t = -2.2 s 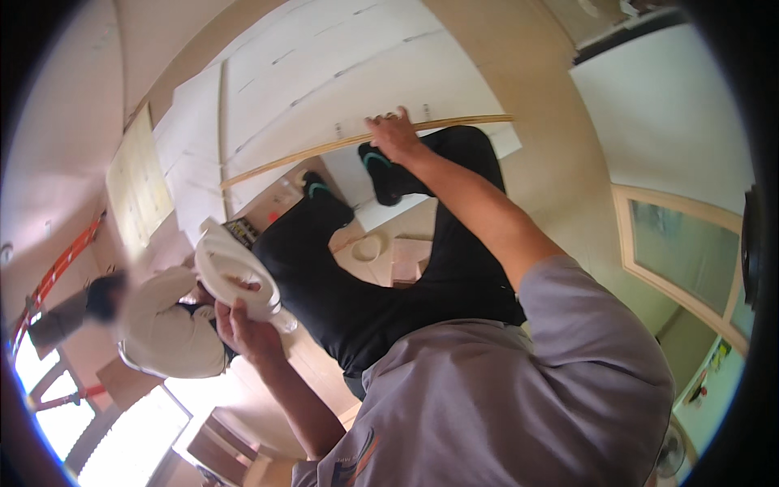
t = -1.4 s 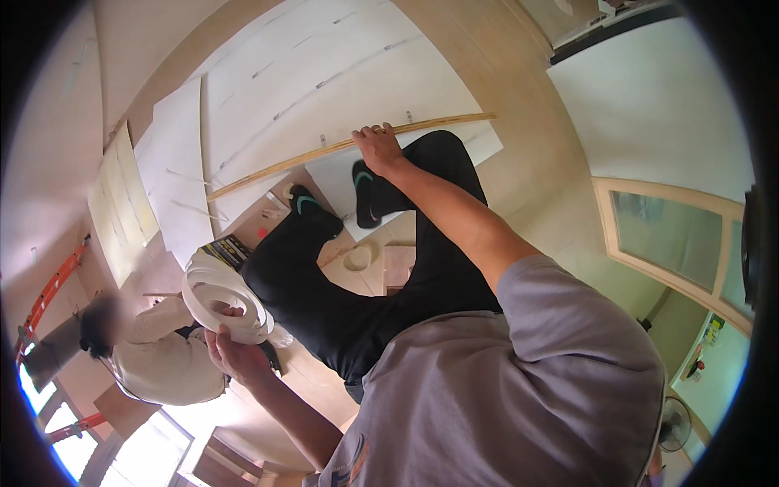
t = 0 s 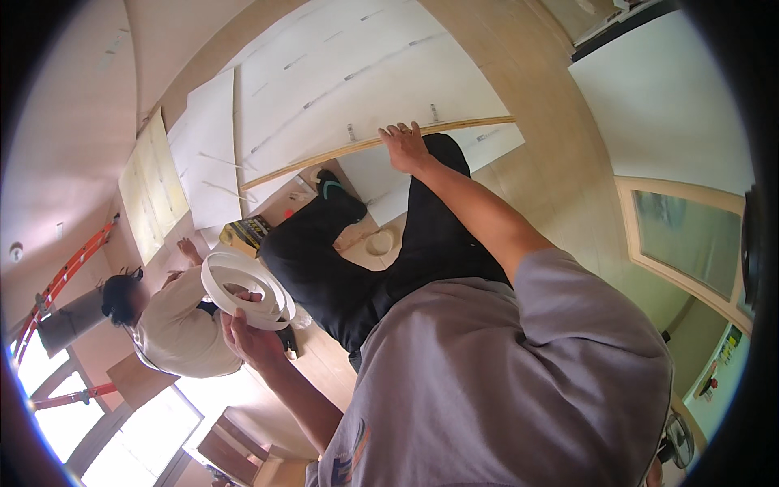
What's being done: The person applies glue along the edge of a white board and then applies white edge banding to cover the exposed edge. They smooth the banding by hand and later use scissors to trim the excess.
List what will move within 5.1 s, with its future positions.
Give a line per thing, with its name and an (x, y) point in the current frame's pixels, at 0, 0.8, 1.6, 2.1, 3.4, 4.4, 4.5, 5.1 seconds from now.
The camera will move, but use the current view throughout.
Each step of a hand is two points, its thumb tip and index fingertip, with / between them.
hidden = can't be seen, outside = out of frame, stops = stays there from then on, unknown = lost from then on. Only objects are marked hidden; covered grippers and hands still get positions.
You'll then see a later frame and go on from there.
roll of white edge banding: (247, 291) (242, 231) (259, 244) (338, 297) (327, 250) (257, 301) (256, 296) (242, 292)
left hand: (238, 312)/(238, 295) (201, 262)/(213, 237) (304, 263)/(289, 228) (327, 350)/(311, 254) (315, 325)/(313, 269) (249, 270)/(248, 268) (255, 258)/(253, 256) (266, 258)/(262, 253)
right hand: (394, 146)/(385, 130) (330, 249)/(311, 208) (304, 247)/(289, 208) (361, 265)/(319, 237) (416, 154)/(376, 181) (512, 139)/(503, 134) (509, 141)/(501, 133) (506, 151)/(499, 144)

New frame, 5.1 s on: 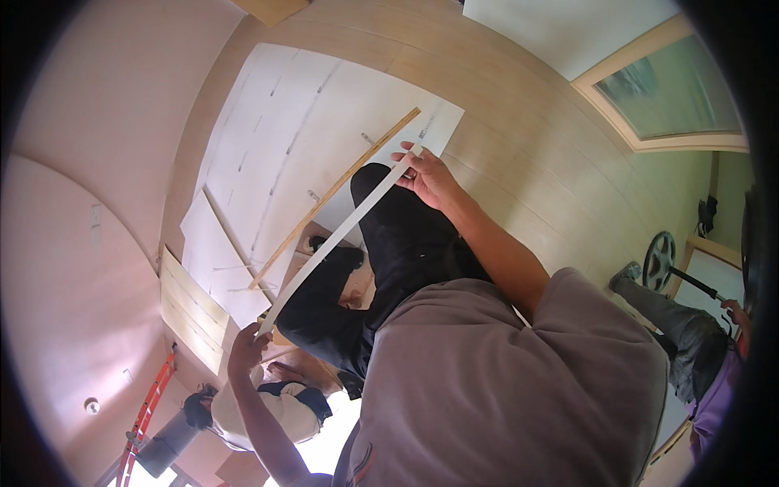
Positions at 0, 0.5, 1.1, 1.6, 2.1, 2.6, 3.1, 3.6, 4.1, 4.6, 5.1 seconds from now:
roll of white edge banding: (253, 369) (264, 379) (238, 337) (251, 306) (247, 294) (245, 300) (240, 296) (241, 297) (249, 298) (248, 292) (248, 291)
left hand: (272, 337)/(270, 334) (255, 378)/(260, 369) (255, 313)/(253, 315) (254, 298)/(257, 299) (258, 291)/(259, 292) (254, 304)/(255, 305) (252, 300)/(254, 302) (254, 301)/(256, 302) (260, 301)/(261, 302) (256, 292)/(257, 292) (256, 293)/(257, 290)
right hand: (408, 152)/(404, 147) (427, 120)/(430, 119) (437, 111)/(438, 110) (451, 106)/(453, 104) (455, 105)/(457, 103) (438, 116)/(447, 109) (428, 115)/(439, 109) (429, 113)/(439, 107) (452, 106)/(454, 101) (447, 101)/(451, 100) (448, 101)/(451, 100)

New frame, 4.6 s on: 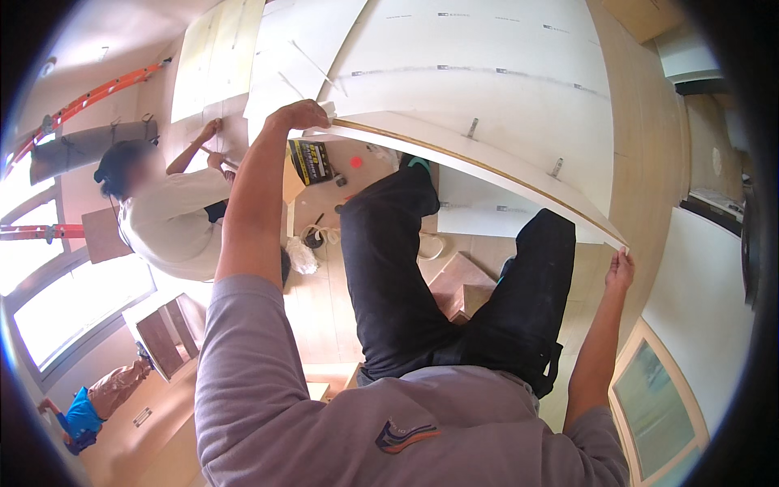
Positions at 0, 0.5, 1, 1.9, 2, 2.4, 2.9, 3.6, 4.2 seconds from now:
roll of white edge banding: (320, 116) (321, 115) (319, 114) (497, 368) (507, 369) (513, 350) (508, 346) (516, 359) (546, 346)
left hand: (327, 125)/(323, 123) (326, 126)/(326, 122) (318, 125)/(317, 125) (469, 390)/(477, 373) (485, 392)/(491, 376) (499, 376)/(498, 362) (497, 373)/(494, 363) (498, 394)/(537, 361) (548, 387)/(577, 353)
right hand: (623, 247)/(624, 250) (623, 249)/(624, 251) (627, 253)/(628, 252) (632, 335)/(630, 330) (553, 391)/(553, 381) (516, 373)/(519, 363) (500, 374)/(497, 362) (528, 380)/(525, 370) (550, 393)/(560, 378)

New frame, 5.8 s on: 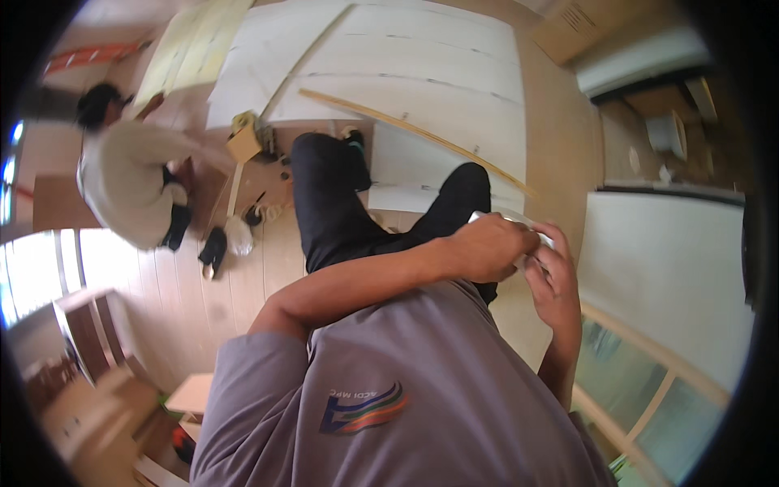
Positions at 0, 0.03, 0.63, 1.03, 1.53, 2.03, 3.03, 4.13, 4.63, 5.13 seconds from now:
roll of white edge banding: (511, 228) (523, 247) (486, 265) (486, 244) (489, 233) (485, 223) (477, 208) (515, 231) (558, 236) (565, 245)
white board with hinges: (420, 133) (420, 133) (420, 133) (420, 133) (420, 133) (426, 142) (430, 129) (436, 122) (460, 110) (478, 80)
left hand: (517, 266)/(540, 236) (512, 270)/(536, 241) (468, 265)/(497, 241) (464, 219)/(475, 176) (415, 122)/(406, 143) (403, 111)/(402, 123) (433, 138)/(435, 135) (445, 124)/(444, 126) (440, 109)/(439, 104) (460, 67)/(460, 63)
right hand: (536, 261)/(535, 258) (531, 266)/(528, 262) (498, 268)/(493, 280) (512, 252)/(499, 261) (519, 244)/(514, 256) (518, 233)/(518, 247) (509, 215)/(491, 224) (549, 248)/(539, 264) (586, 259)/(568, 260) (594, 265)/(581, 272)

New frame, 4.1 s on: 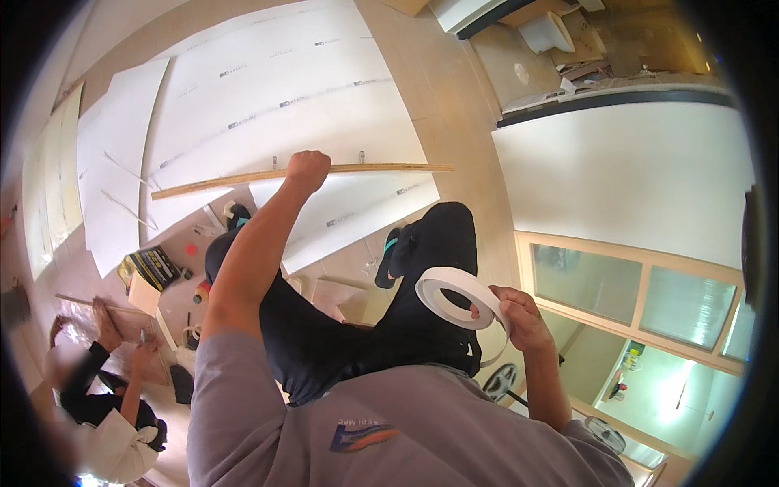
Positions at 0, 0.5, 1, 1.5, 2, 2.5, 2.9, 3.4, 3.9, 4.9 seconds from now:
roll of white edge banding: (458, 298) (499, 253) (506, 247) (493, 242) (480, 230) (512, 231) (579, 262) (579, 318) (590, 328) (588, 367)
white board with hinges: (304, 174) (336, 146) (335, 96) (328, 101) (322, 121) (327, 124) (327, 124) (327, 124) hidden hidden
left hand: (316, 170)/(315, 170) (301, 157)/(298, 151) (301, 91)/(299, 85) (296, 128)/(297, 123) (302, 174)/(311, 158) (319, 245)/(314, 238) (338, 234)/(324, 237) (531, 138)/(526, 137) (519, 169)/(516, 167) (597, 251)/(595, 248)
right hand: (502, 303)/(496, 318) (538, 265)/(518, 272) (544, 254)/(533, 264) (534, 245)/(526, 262) (523, 219)/(519, 240) (552, 236)/(543, 253) (585, 285)/(572, 284) (579, 328)/(566, 332) (594, 333)/(581, 333) (589, 372)/(580, 373)

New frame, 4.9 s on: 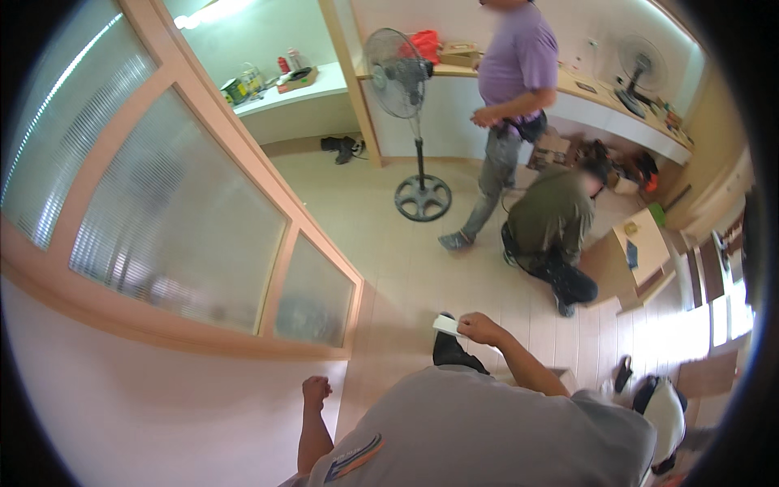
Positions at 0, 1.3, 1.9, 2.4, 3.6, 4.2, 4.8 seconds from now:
roll of white edge banding: (448, 325) (416, 246) (433, 205) (401, 172) (259, 180) (230, 167) (197, 168)
left hand: (327, 378)/(327, 381) (332, 304)/(332, 307) (354, 278)/(355, 284) (364, 304)/(366, 309) (377, 236)/(376, 240) (296, 234)/(300, 236) (174, 224)/(176, 229)
right hand: (459, 329)/(464, 333) (423, 246)/(429, 250) (442, 200)/(444, 206) (408, 166)/(410, 171) (261, 174)/(265, 175) (229, 161)/(233, 161) (199, 160)/(201, 161)

